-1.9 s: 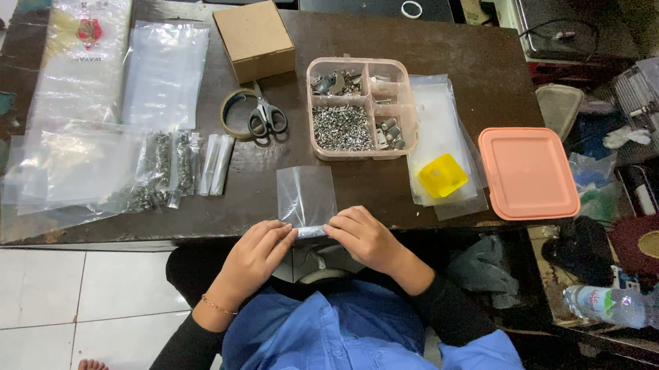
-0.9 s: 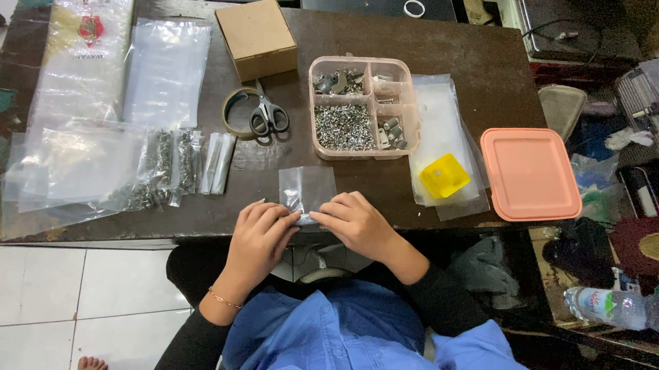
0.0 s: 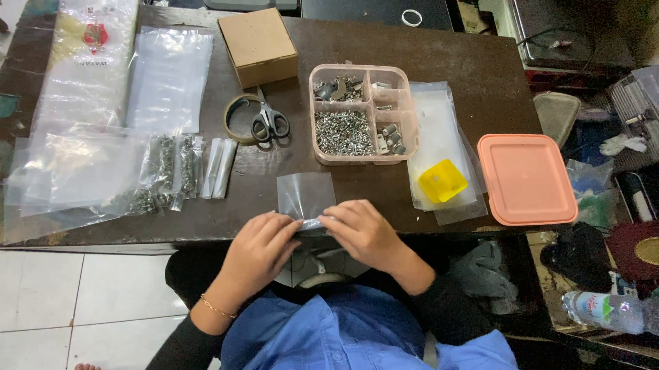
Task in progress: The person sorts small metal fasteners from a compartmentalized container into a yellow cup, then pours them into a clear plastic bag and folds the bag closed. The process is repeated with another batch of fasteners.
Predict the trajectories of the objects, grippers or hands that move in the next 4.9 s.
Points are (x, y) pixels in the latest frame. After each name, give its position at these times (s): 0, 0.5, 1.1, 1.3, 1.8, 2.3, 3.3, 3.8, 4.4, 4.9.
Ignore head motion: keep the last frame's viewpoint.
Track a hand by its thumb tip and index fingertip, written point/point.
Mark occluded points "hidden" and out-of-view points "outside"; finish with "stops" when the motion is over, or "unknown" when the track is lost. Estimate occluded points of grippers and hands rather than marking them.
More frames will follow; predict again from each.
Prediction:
clear plastic bag of metal fasteners: (307, 206) (309, 214) (309, 213) (310, 211) (309, 210) (308, 211) (311, 220) (311, 220) (309, 213) (310, 215)
left hand: (296, 240)/(299, 225) (292, 244)/(299, 234) (287, 240)/(291, 232) (286, 227)/(288, 222) (288, 226)/(286, 225) (290, 229)/(295, 223) (291, 240)/(299, 235) (291, 242)/(298, 234) (297, 222)/(300, 211) (291, 225)/(294, 215)

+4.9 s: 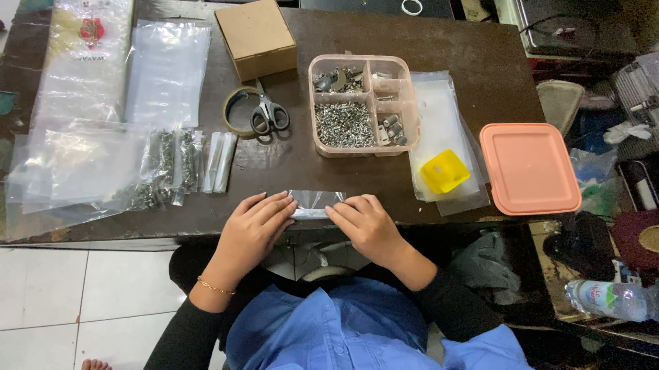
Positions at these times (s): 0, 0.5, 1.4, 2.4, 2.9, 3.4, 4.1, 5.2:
clear plastic bag of metal fasteners: (312, 208) (313, 208) (317, 212) (319, 213) (324, 209) (332, 212) (339, 230) (332, 230)
left hand: (293, 218)/(296, 208) (303, 225)/(302, 205) (306, 233)/(311, 222) (304, 212)/(305, 207) (313, 215)/(316, 207) (318, 212)/(323, 202) (331, 247)/(337, 237) (326, 251)/(326, 229)
right hand: (340, 215)/(328, 212) (331, 220)/(323, 214) (335, 229)/(321, 223) (343, 215)/(331, 211) (339, 212)/(332, 207) (344, 213)/(339, 203) (345, 231)/(339, 219) (376, 151)/(380, 134)

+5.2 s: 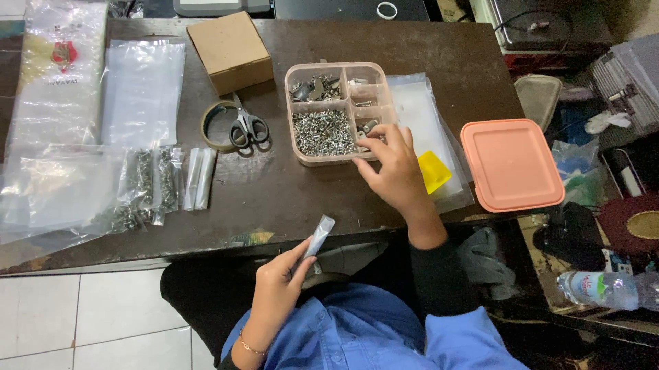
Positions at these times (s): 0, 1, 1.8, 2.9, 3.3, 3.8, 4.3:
clear plastic bag of metal fasteners: (317, 239) (314, 247) (322, 225) (337, 241) (333, 241) (336, 242) (292, 224)
left hand: (312, 261)/(311, 238) (309, 268)/(311, 247) (311, 248)/(309, 228) (315, 263)/(317, 255) (310, 264)/(314, 253) (315, 264)/(317, 255) (283, 238)/(280, 232)
right hand: (356, 158)/(358, 142) (364, 134)/(367, 136) (331, 235)/(329, 231) (338, 245)/(336, 252) (334, 246)/(330, 250) (324, 253)/(321, 243) (310, 225)/(309, 195)

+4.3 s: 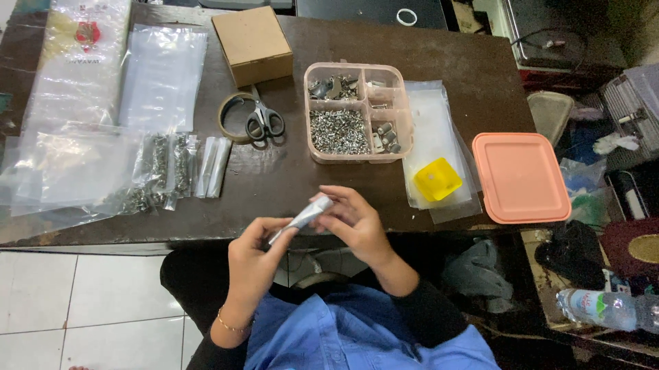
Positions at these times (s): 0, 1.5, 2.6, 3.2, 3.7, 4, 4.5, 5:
clear plastic bag of metal fasteners: (303, 218) (231, 171) stops
clear plastic bag of metal fasteners: hidden (83, 165) (290, 184) (330, 168) (317, 172) (307, 178) stops
left hand: (293, 232)/(291, 225) (105, 173)/(108, 165) (260, 200)/(239, 165) (311, 196)/(313, 193) (301, 202)/(301, 200) (287, 212)/(282, 206) (285, 208)/(271, 185) (301, 229)/(303, 215)
right hand: (321, 220)/(321, 190) (230, 179)/(228, 164) (323, 193)/(317, 192) (343, 189)/(338, 182) (331, 200)/(329, 187) (321, 207)/(320, 188) (320, 204)/(329, 170) (313, 228)/(304, 212)

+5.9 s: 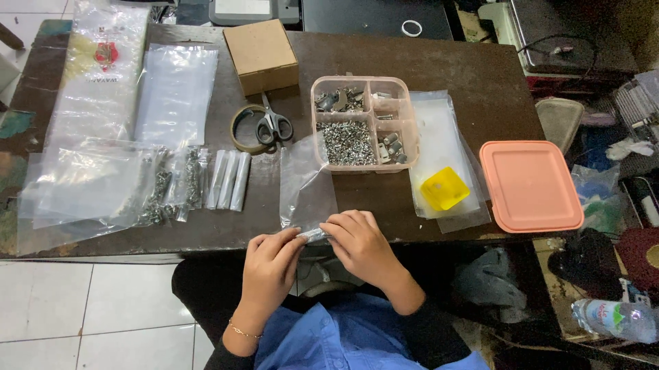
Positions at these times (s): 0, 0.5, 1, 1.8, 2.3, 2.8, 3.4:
left hand: (300, 246)/(303, 239) (298, 245)/(300, 241) (290, 242)/(293, 238) (293, 251)/(300, 235) (283, 246)/(299, 233) (298, 245)/(298, 234) (293, 245)/(300, 237)

